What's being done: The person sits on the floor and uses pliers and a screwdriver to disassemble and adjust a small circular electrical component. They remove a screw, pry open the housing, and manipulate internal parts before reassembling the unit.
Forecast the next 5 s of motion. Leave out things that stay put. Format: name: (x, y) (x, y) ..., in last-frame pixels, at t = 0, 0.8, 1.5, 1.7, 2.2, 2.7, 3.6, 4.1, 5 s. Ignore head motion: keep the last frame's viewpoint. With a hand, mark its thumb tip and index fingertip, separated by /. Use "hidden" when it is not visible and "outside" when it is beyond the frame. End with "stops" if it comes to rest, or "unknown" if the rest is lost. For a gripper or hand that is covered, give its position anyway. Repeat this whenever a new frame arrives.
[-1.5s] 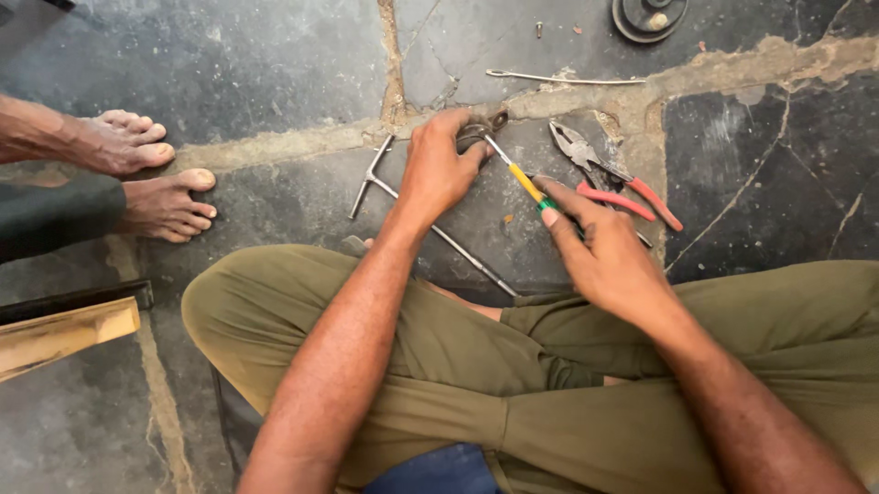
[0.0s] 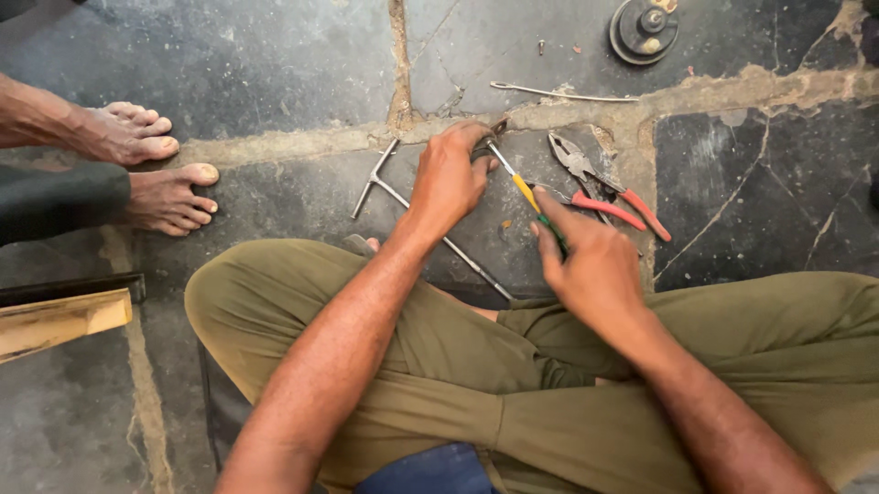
green and yellow screwdriver: (540, 213) (537, 202) (538, 210) (525, 186) (547, 219) (525, 189) (522, 187) (541, 226) (538, 211)
right hand: (537, 227)/(536, 185) (561, 251)/(531, 196) (539, 224)/(525, 182) (547, 235)/(529, 188) (555, 216)/(530, 188) (550, 241)/(533, 193) (551, 240)/(529, 186) (549, 218)/(529, 191) (540, 223)/(531, 189)

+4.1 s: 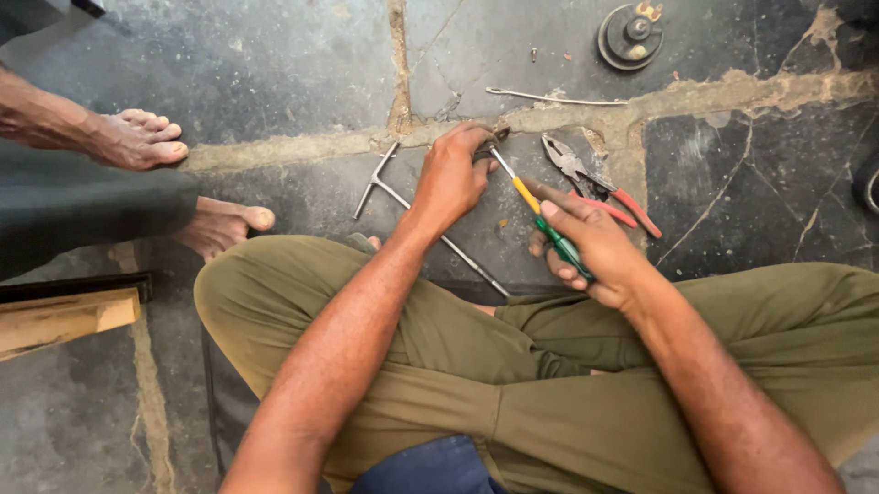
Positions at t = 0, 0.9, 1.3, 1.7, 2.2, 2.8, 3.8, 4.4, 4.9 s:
green and yellow screwdriver: (541, 220) (539, 206) (524, 191) (538, 205) (539, 215) (538, 215) (541, 210) (526, 187) (541, 210)
right hand: (549, 212)/(529, 188) (540, 218)/(531, 187) (532, 228)/(526, 180) (532, 214)/(532, 170) (549, 210)/(526, 184) (515, 222)/(518, 176) (532, 223)/(534, 185) (538, 221)/(531, 176) (529, 220)/(535, 189)

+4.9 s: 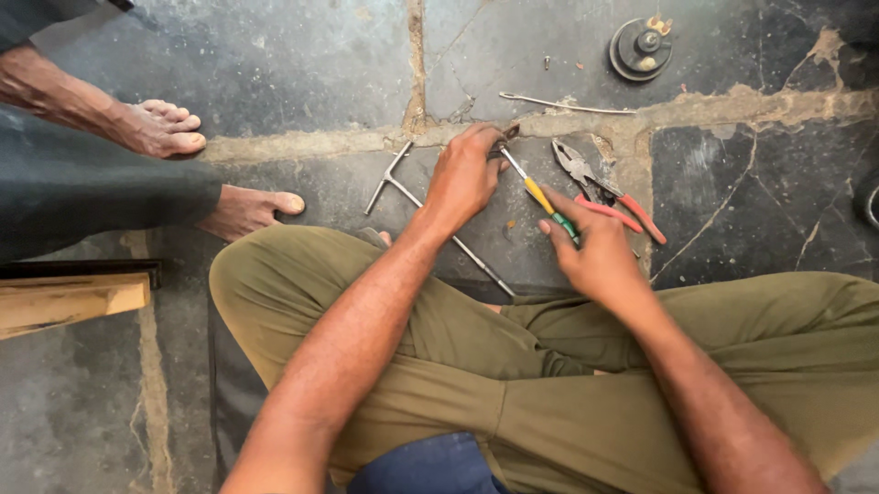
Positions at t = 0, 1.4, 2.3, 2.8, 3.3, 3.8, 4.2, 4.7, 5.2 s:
green and yellow screwdriver: (552, 213) (574, 170) (573, 177) (565, 184) (576, 185) (584, 219) (529, 245) stops
round metal housing: (496, 147) (501, 167) (503, 175) (505, 179) (509, 182) (500, 181) stops
small black round cover: hidden hidden hidden hidden hidden (483, 112) (590, 215) (552, 66) (818, 144)
left hand: (502, 161)/(501, 132) (505, 151)/(484, 129) (505, 156)/(491, 139) (504, 163)/(503, 141) (505, 160)/(508, 140) (495, 105)/(491, 112) (580, 210)/(580, 186) (485, 145)/(469, 150) (499, 155)/(475, 151)
right hand: (540, 222)/(548, 192) (610, 174)/(622, 156) (590, 186)/(591, 164) (574, 212)/(607, 158) (590, 205)/(607, 169) (582, 248)/(588, 207) (611, 179)/(580, 185) (544, 70)/(554, 59) (805, 162)/(791, 153)

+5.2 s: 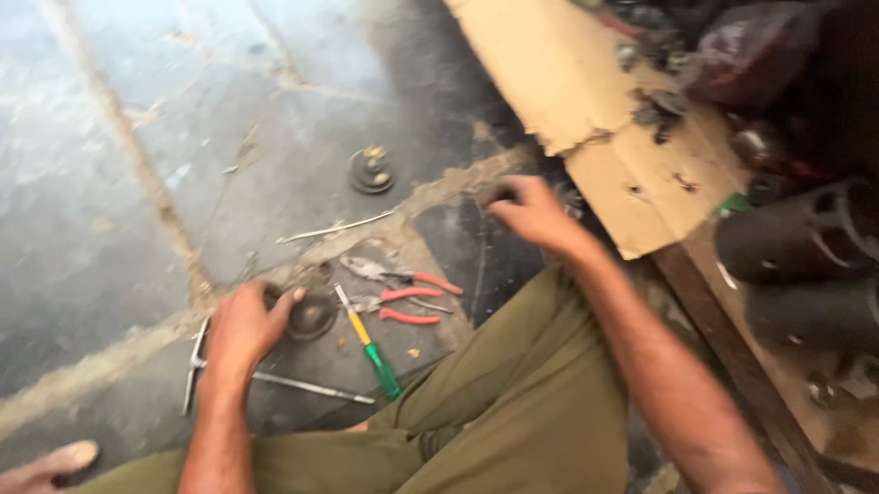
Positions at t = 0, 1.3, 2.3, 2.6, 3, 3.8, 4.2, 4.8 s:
green and yellow screwdriver: (368, 346) (368, 346) (368, 314) (373, 313) (379, 312) (386, 324) (379, 324) (396, 288)
round metal housing: (308, 312) (314, 294) (288, 281) (289, 283) (292, 281) (319, 292) (318, 297) (302, 285)
left hand: (298, 291)/(275, 297) (312, 302)/(271, 289) (307, 283)/(286, 269) (309, 283)/(287, 271) (317, 286)/(299, 271) (334, 297)/(315, 287) (331, 301)/(313, 291) (325, 280)/(306, 270)
right hand: (500, 209)/(491, 206) (370, 361)/(392, 311) (372, 326)/(357, 297) (384, 327)/(370, 301) (384, 319)/(363, 298) (393, 339)/(377, 309) (390, 342)/(374, 310) (400, 299)/(388, 283)

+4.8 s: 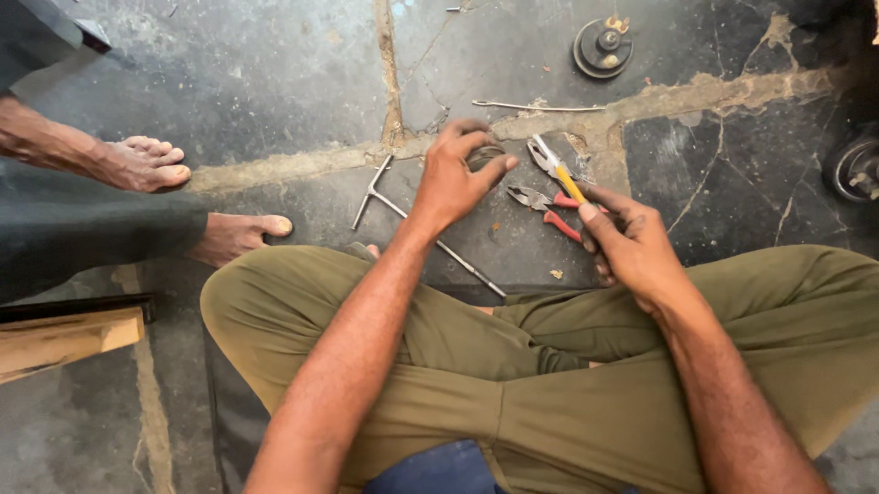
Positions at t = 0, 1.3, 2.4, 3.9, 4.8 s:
green and yellow screwdriver: (580, 198) (548, 227) (551, 236) (546, 235) (544, 229)
round metal housing: (483, 158) (496, 172) stops
left hand: (509, 160)/(494, 143) (505, 179)/(494, 160) (497, 188)/(496, 158) stops
right hand: (582, 210)/(573, 189) (549, 232)/(544, 203) (533, 238)/(541, 184) (535, 248)/(529, 203) (542, 246)/(534, 205)

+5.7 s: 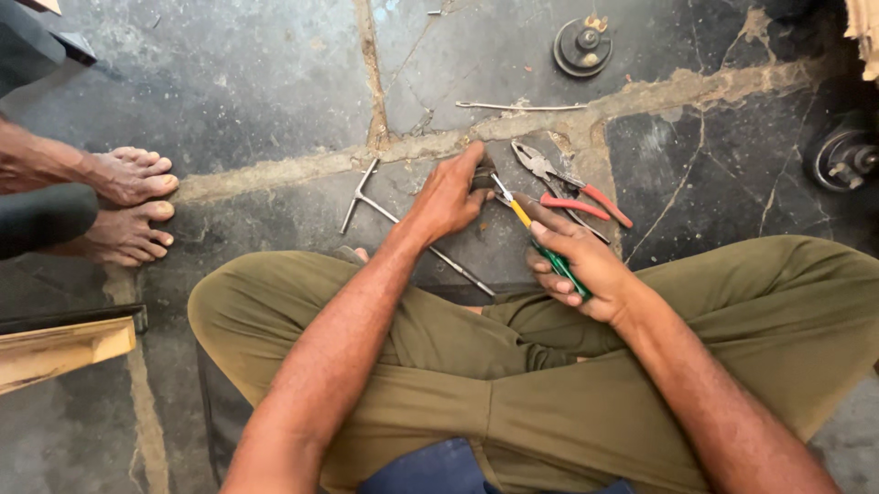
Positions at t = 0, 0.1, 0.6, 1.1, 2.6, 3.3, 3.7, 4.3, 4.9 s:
green and yellow screwdriver: (534, 233) (531, 228) (528, 239) (518, 201) (535, 225) (538, 208) (547, 185) (541, 180) (546, 193)
round metal housing: (482, 176) (484, 174) (480, 172) (480, 169) (473, 159) (465, 162) stops
left hand: (487, 190)/(480, 162) (487, 190)/(480, 162) (486, 187)/(480, 157) (484, 186)/(477, 156) (485, 169)/(479, 145) (479, 166)/(466, 148) stops
right hand: (536, 232)/(516, 203) (523, 242)/(518, 199) (507, 237)/(518, 181) (542, 253)/(521, 201) (541, 224)/(526, 211) (564, 209)/(561, 176) (586, 190)/(584, 191) (566, 199)/(562, 183) (579, 189)/(564, 180)

